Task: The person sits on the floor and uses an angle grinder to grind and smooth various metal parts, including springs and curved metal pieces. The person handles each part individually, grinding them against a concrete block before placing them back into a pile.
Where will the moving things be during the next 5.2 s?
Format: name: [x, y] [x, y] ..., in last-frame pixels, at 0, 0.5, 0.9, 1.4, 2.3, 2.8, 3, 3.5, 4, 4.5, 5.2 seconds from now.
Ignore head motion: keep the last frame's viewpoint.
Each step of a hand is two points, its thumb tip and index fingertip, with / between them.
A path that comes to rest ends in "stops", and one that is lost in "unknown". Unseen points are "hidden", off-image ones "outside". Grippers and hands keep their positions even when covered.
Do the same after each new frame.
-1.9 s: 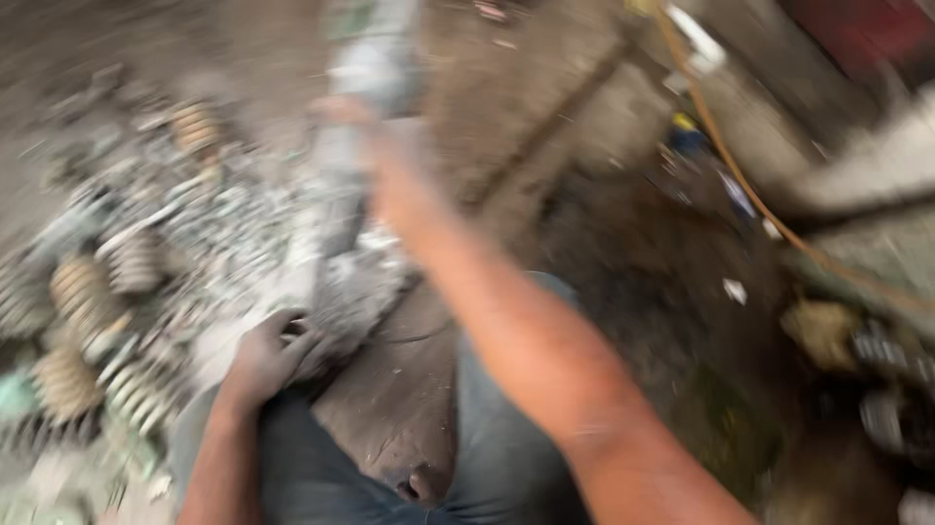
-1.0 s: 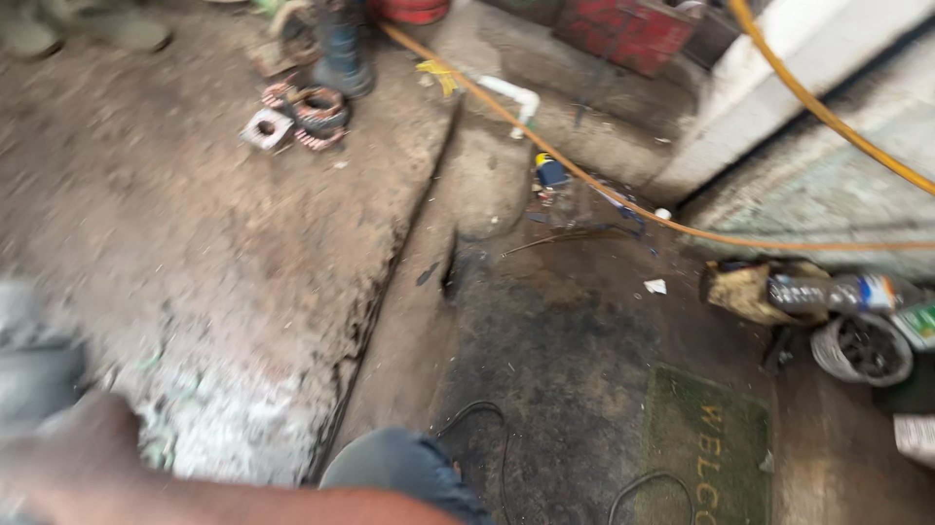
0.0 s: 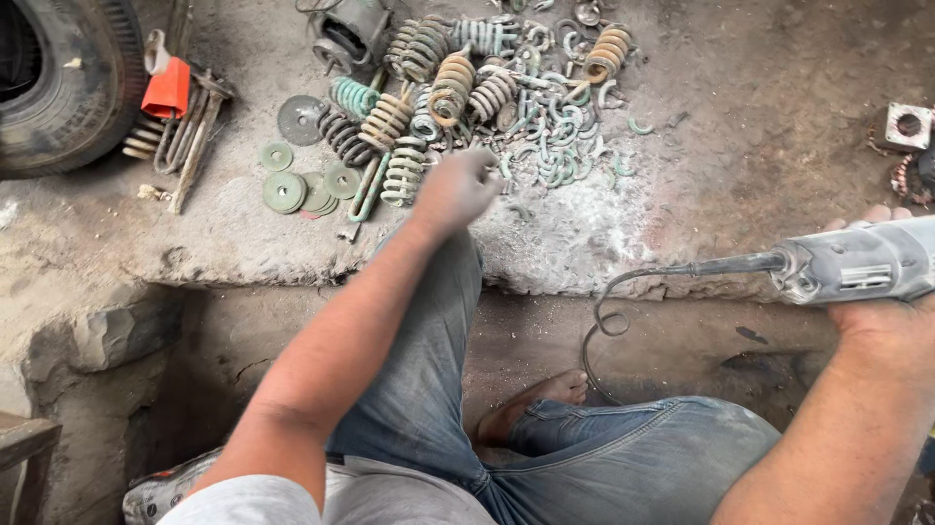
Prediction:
grey angle grinder with green disc: [869, 262] [832, 250] [819, 256] [817, 250] [821, 255] [879, 268] [892, 282] [904, 320] [888, 314] [913, 309] [904, 301]
bent greenish U-shaped metal tube: [368, 187] [368, 187] [350, 166] [318, 137] [354, 148] [385, 114] [534, 186] [509, 100] [489, 184] [588, 185] [590, 158]
left hand: [502, 184]/[495, 166] [367, 204]/[350, 197] [343, 193]/[329, 188] [274, 135]/[272, 146] [360, 208]/[338, 200] [383, 182]/[378, 179] [492, 207]/[481, 197] [501, 115]/[490, 107] [456, 179]/[455, 173] [550, 180]/[556, 176] [574, 187]/[577, 170]
right hand: [920, 236]/[900, 229] [825, 228]/[830, 240] [814, 218]/[813, 236] [811, 216]/[813, 233] [873, 226]/[842, 224] outside/[906, 237] outside/[921, 249] outside outside/[928, 276] outside [929, 276]/[915, 271]

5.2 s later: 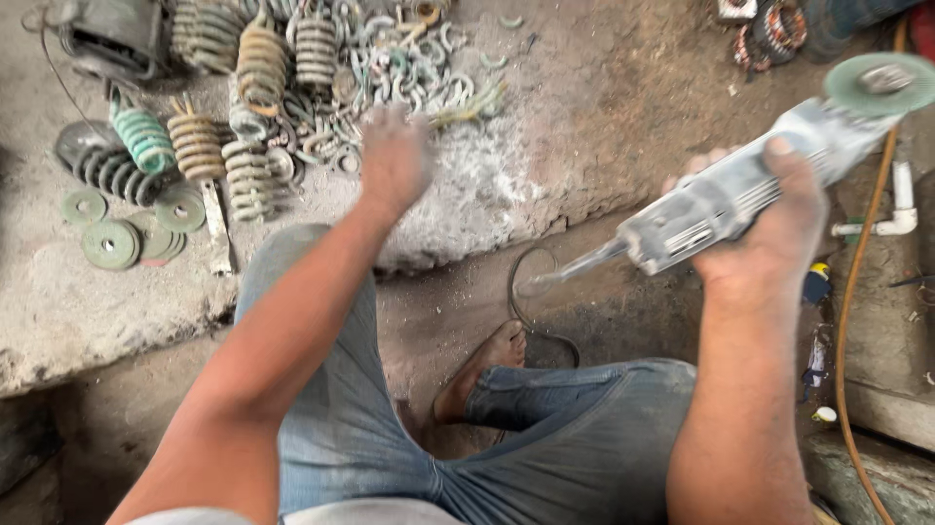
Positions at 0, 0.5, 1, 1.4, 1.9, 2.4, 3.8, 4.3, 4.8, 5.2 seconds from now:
grey angle grinder with green disc: [760, 178] [734, 187] [656, 176] [582, 209] [557, 224] [548, 216] [540, 208] [571, 208] [549, 213] [545, 214]
bent greenish U-shaped metal tube: [446, 114] [426, 138] [435, 127] [450, 123] [460, 157] [451, 154] [446, 151] [453, 132] [440, 140] [439, 136]
left hand: [445, 147]/[443, 127] [588, 285]/[623, 243] [428, 156]/[427, 137] [437, 137]/[433, 131] [452, 174]/[443, 172] [445, 162]/[448, 164] [451, 166]/[447, 159] [469, 144]/[440, 148] [454, 158]/[417, 161] [451, 160]/[421, 150]
right hand: [773, 149]/[763, 145] [722, 176]/[705, 160] [631, 177]/[636, 165] [555, 218]/[564, 205] [538, 231]/[547, 222] [530, 224]/[535, 215] [520, 220]/[527, 211] [548, 216]/[557, 206] [530, 225]/[539, 214] [527, 224]/[534, 212]

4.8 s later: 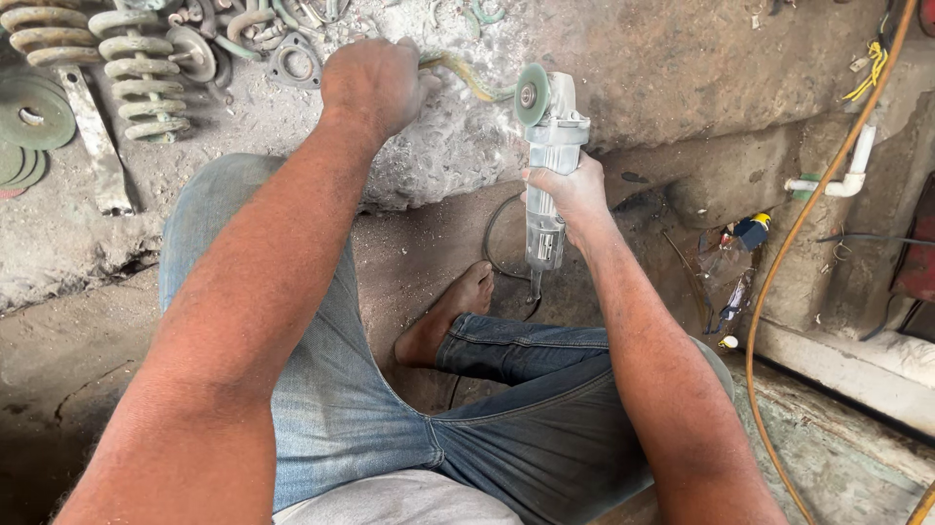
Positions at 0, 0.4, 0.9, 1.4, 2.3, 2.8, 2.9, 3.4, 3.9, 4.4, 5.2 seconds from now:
grey angle grinder with green disc: [551, 160] [545, 159] [543, 159] [539, 156] [553, 164] [547, 144] [545, 142] [543, 142] [540, 143] [543, 156] [608, 149]
bent greenish U-shaped metal tube: [449, 63] [448, 57] [448, 57] [445, 58] [458, 72] [451, 81] [451, 82] [453, 85] [452, 91] [453, 86] [474, 89]
left hand: [450, 80]/[398, 75] [445, 81]/[403, 60] [444, 81]/[403, 59] [444, 80]/[403, 62] [418, 104]/[394, 108] [420, 109]/[384, 103] [420, 110]/[382, 101] [417, 110]/[385, 94] [405, 98]/[387, 93] [408, 104]/[390, 95] [442, 76]/[429, 71]
right hand: [529, 173]/[537, 159] [524, 171]/[530, 154] [522, 172]/[529, 153] [518, 172]/[525, 155] [530, 175]/[538, 159] [525, 156]/[531, 140] [524, 154]/[530, 136] [523, 155]/[528, 137] [522, 157]/[525, 139] [524, 169]/[528, 151] [583, 157]/[594, 142]

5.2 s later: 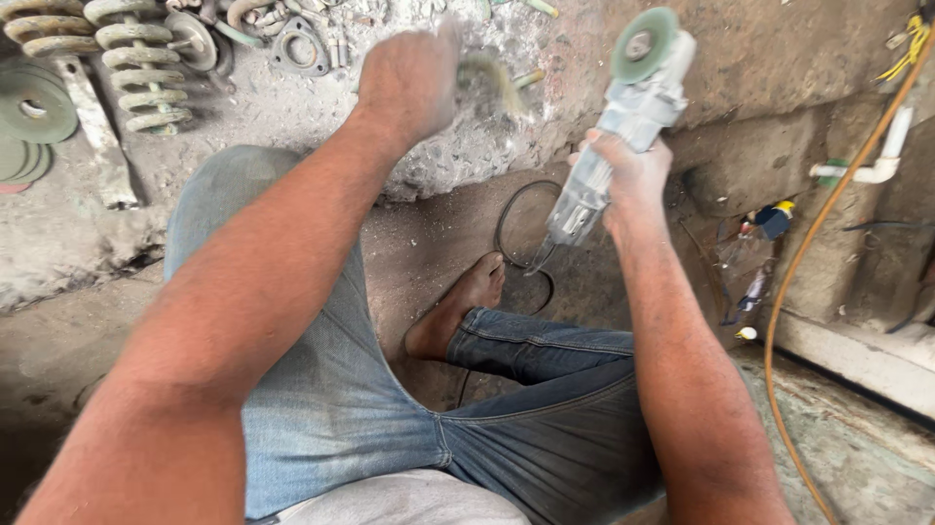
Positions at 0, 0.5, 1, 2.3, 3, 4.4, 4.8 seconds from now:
grey angle grinder with green disc: [621, 128] [598, 141] [564, 154] [561, 148] [554, 145] [557, 139] [622, 141]
bent greenish U-shaped metal tube: [479, 67] [482, 74] [476, 76] [476, 77] [474, 75] [465, 111] [464, 121]
left hand: [445, 54]/[432, 49] [459, 62]/[448, 57] [445, 82]/[452, 51] [422, 65]/[438, 64] [425, 62]/[447, 57] [441, 71]/[450, 73] [433, 95]/[442, 91]
right hand: [595, 137]/[606, 121] [566, 147]/[578, 131] [540, 165]/[550, 149] [543, 158]/[544, 144] [535, 158]/[537, 146] [538, 168]/[536, 156] [602, 149]/[597, 141]

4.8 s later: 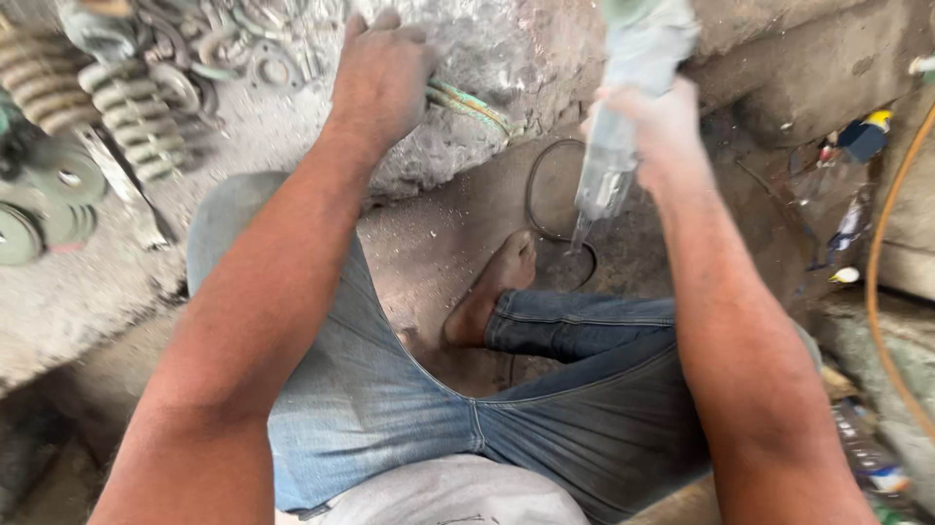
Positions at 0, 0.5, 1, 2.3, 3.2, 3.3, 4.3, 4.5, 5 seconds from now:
grey angle grinder with green disc: [631, 85] [690, 95] [817, 126] [738, 114] [652, 100] [651, 101] [615, 26] [581, 4] outside
bent greenish U-shaped metal tube: [456, 102] [459, 47] [452, 32] [417, 10] outside outside outside stops
left hand: [418, 82]/[427, 75] [450, 68]/[431, 37] [429, 52]/[407, 51] [411, 47]/[384, 61] [410, 3]/outside [386, 2]/outside [578, 187]/[574, 165] [578, 173]/[547, 127] outside
right hand: [609, 98]/[604, 91] [645, 92]/[643, 72] [757, 107]/[740, 86] [673, 97]/[672, 77] [618, 99]/[629, 76] [620, 96]/[631, 77] [642, 39]/[619, 43] [578, 51]/[583, 50] [578, 14]/[597, 5]

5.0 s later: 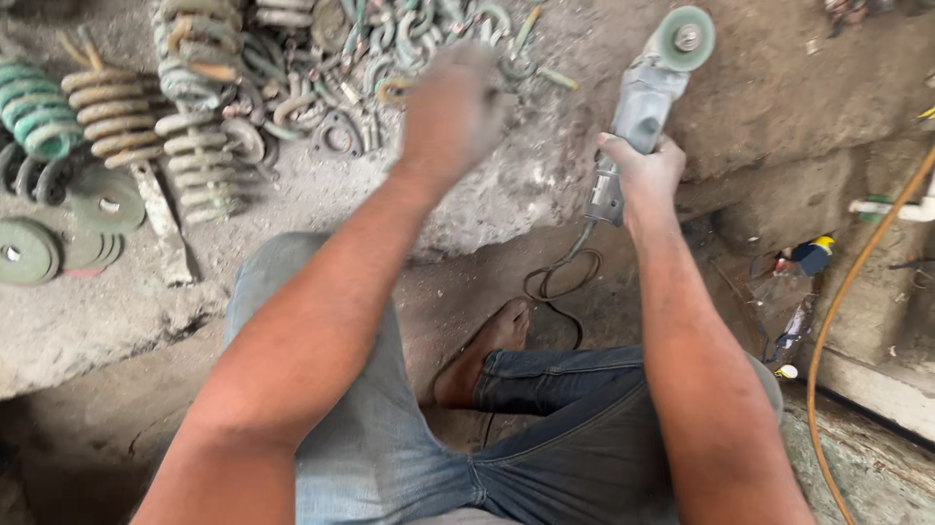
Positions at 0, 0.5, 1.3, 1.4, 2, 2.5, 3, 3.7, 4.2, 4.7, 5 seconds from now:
grey angle grinder with green disc: [643, 109] [656, 108] [639, 145] [639, 145] [639, 145] [639, 145] [639, 145] [639, 145] [639, 145] [662, 113] [656, 105]
bent greenish U-shaped metal tube: [416, 90] [484, 106] [568, 174] [568, 167] [547, 153] [504, 136] [436, 55] [479, 50] [518, 109] [496, 133] [496, 133]
left hand: [517, 104]/[498, 80] [430, 95]/[441, 92] [562, 192]/[553, 162] [568, 186]/[558, 158] [542, 188]/[546, 180] [528, 140]/[528, 140] [469, 73]/[463, 64] [482, 84]/[492, 75] [501, 130]/[508, 89] [533, 198]/[531, 175] [597, 236]/[576, 189]
right hand: [604, 135]/[619, 129] [610, 132]/[644, 123] [588, 148]/[581, 138] [599, 145]/[591, 137] [629, 157]/[632, 164] [648, 68]/[637, 50] [490, 95]/[501, 58] [628, 65]/[635, 33] [856, 168]/[880, 130] [637, 118]/[671, 113] [612, 111]/[636, 108]

